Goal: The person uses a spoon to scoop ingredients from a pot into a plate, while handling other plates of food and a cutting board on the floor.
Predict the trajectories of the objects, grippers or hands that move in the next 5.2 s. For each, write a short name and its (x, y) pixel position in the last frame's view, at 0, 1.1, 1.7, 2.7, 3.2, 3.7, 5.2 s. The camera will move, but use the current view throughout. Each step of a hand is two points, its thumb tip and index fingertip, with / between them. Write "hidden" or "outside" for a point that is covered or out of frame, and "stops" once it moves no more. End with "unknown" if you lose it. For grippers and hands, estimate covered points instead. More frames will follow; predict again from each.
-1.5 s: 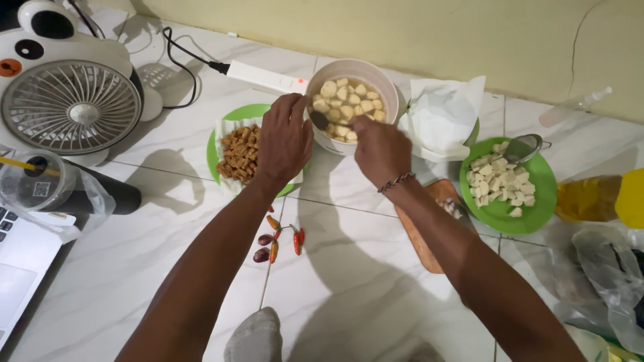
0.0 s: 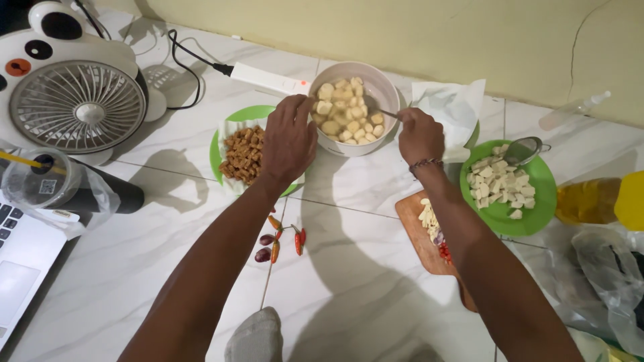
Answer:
metal spoon: (382, 111) (341, 109) (353, 107) (369, 100) (391, 110) (364, 121) (353, 121)
right hand: (408, 115)/(400, 116) (373, 115)/(367, 114) (381, 114)/(375, 111) (399, 120)/(389, 106) (414, 122)/(410, 117) (392, 122)/(384, 122) (390, 126)/(376, 123)

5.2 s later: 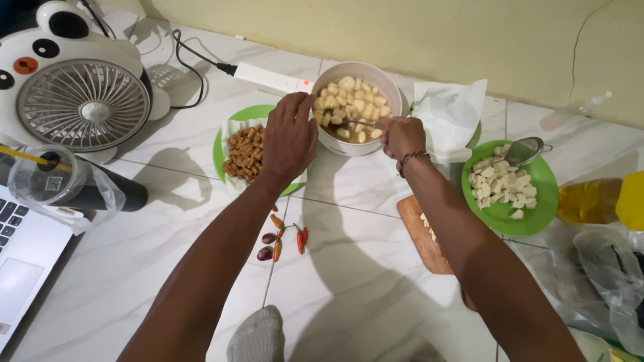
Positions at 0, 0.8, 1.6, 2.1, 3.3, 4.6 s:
metal spoon: (354, 121) (387, 108) (345, 117) (341, 132) (358, 122) (369, 100)
right hand: (391, 126)/(377, 122) (409, 121)/(403, 115) (375, 132)/(369, 124) (373, 150)/(363, 137) (402, 136)/(381, 123) (404, 105)/(394, 102)

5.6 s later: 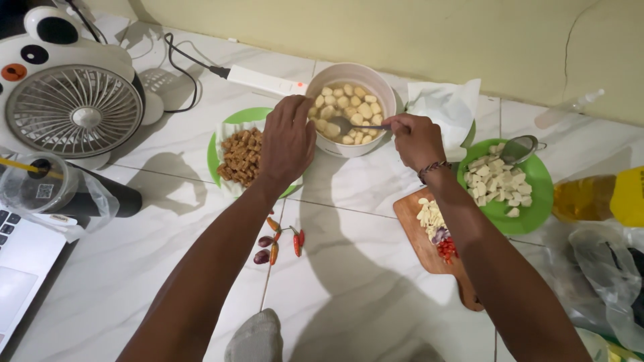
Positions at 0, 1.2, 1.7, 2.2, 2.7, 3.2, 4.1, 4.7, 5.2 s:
metal spoon: (355, 127) (359, 105) (334, 113) (379, 81) (370, 109) (353, 122) (383, 101) (360, 120) (338, 121)
right hand: (394, 123)/(384, 125) (389, 125)/(376, 107) (361, 131)/(352, 116) (409, 111)/(397, 91) (396, 116)/(389, 116) (379, 123)/(372, 122) (406, 123)/(399, 111) (385, 124)/(373, 124) (371, 136)/(364, 126)

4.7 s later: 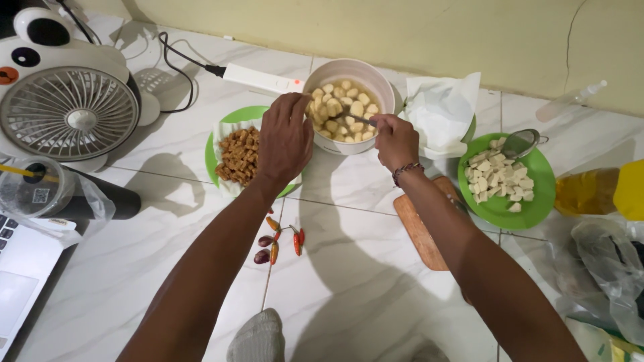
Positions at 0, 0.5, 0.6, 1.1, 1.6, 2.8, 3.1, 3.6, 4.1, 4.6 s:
metal spoon: (356, 118) (334, 119) (332, 122) (338, 128) (383, 91) (336, 121) (342, 127) (345, 122) (374, 83) (360, 102)
right hand: (382, 121)/(370, 121) (367, 134)/(360, 124) (365, 138)/(358, 127) (369, 145)/(361, 134) (411, 122)/(402, 101) (371, 132)/(364, 125) (382, 135)/(369, 128) (385, 138)/(367, 125) (406, 109)/(393, 89) (388, 104)/(378, 105)

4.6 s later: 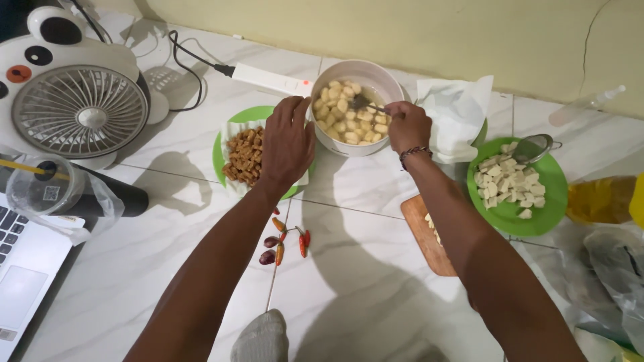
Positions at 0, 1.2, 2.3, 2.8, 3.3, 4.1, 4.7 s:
metal spoon: (368, 106) (340, 140) (380, 102) (366, 85) (354, 96) (377, 120) (354, 115)
right hand: (397, 108)/(386, 108) (372, 152)/(361, 141) (408, 120)/(399, 107) (397, 91)/(387, 85) (402, 109)/(382, 98) (407, 124)/(397, 124) (383, 128)/(374, 116)

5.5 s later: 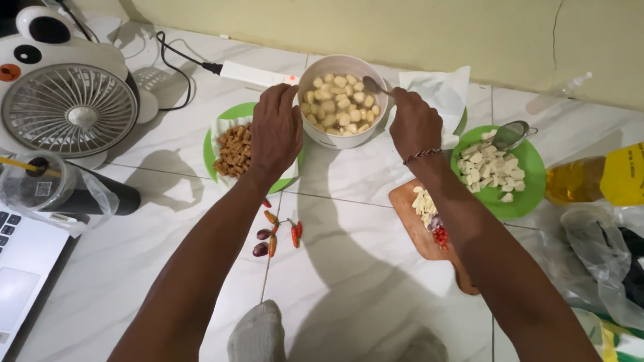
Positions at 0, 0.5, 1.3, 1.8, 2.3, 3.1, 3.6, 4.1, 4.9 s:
metal spoon: (379, 89) (361, 111) (382, 99) (364, 129) (344, 120) (381, 87) (355, 107) (333, 101) (352, 107)
left hand: (296, 110)/(296, 89) (292, 104)/(290, 101) (288, 101)/(286, 101) stops
right hand: (404, 107)/(395, 96) (387, 113)/(377, 115) (406, 113)/(399, 104) (389, 129)/(377, 131) (372, 120)/(360, 120) (401, 112)/(395, 96) (373, 108)/(363, 109) (358, 115)/(354, 107) (381, 129)/(369, 110)

